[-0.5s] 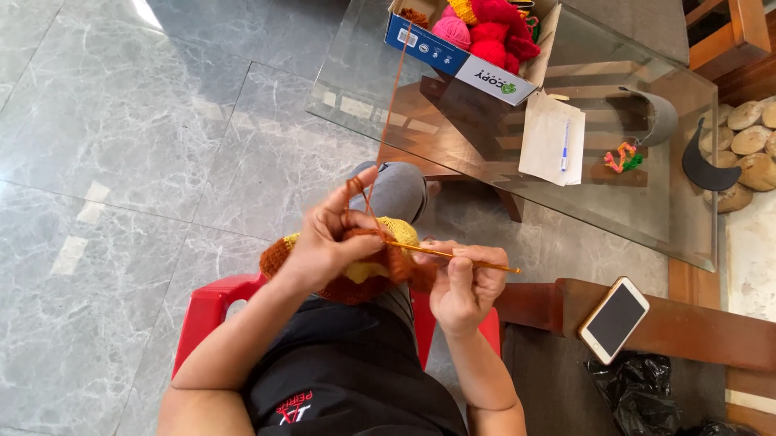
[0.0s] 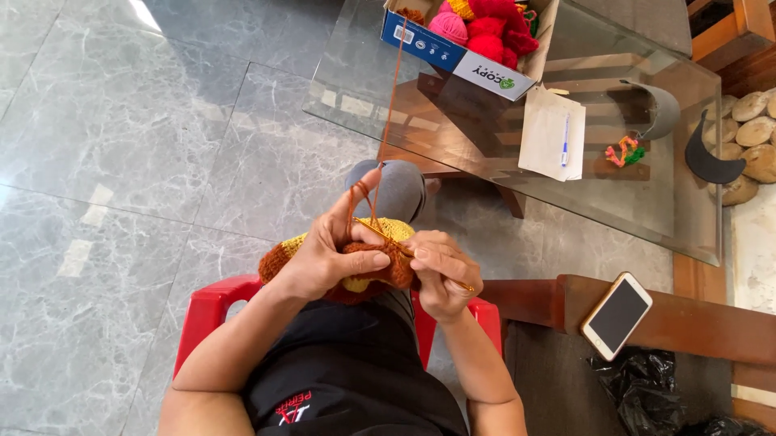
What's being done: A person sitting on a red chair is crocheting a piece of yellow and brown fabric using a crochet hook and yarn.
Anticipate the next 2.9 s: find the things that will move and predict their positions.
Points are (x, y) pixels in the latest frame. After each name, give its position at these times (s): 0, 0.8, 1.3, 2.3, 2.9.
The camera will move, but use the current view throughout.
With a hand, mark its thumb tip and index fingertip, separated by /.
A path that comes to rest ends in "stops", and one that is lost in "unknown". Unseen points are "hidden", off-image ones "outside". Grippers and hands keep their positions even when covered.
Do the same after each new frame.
orange crochet hook: (429, 263) (451, 267) (447, 251) (444, 252) (441, 277)
left hand: (392, 265)/(373, 175) (361, 257)/(384, 207) (389, 253)/(374, 182) (377, 244)/(373, 199) (368, 242)/(371, 209)
right hand: (415, 256)/(414, 260) (462, 271)/(459, 266) (443, 249)/(443, 246) (456, 250)/(443, 254) (434, 273)/(429, 271)

